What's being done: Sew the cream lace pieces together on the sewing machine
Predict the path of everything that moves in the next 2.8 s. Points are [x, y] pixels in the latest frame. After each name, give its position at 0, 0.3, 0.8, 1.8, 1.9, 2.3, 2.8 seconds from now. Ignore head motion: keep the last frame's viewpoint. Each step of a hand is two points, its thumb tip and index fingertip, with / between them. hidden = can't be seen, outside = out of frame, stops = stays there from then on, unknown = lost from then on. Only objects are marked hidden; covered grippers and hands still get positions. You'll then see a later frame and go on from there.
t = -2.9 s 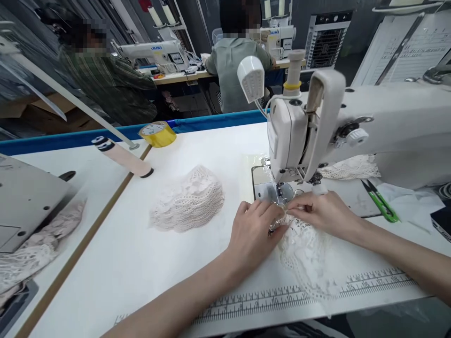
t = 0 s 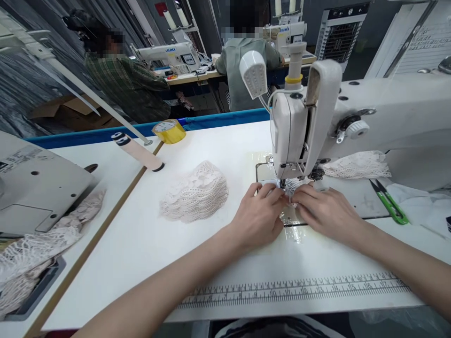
left hand: [280, 213]/[289, 201] [285, 197]/[287, 201] [280, 201]/[285, 200] [283, 219]/[288, 211] [285, 220]/[288, 212] [286, 214]/[285, 204] [284, 210]/[284, 202]

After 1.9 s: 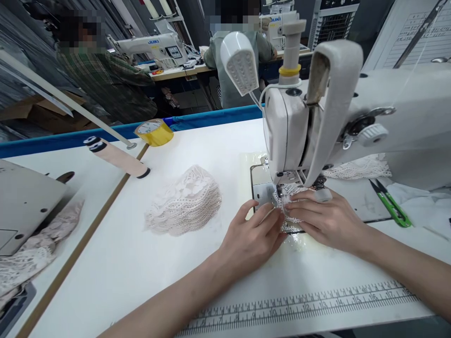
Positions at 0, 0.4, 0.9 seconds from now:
left hand: [284, 230]/[288, 220] [285, 223]/[284, 212] [283, 219]/[282, 209]

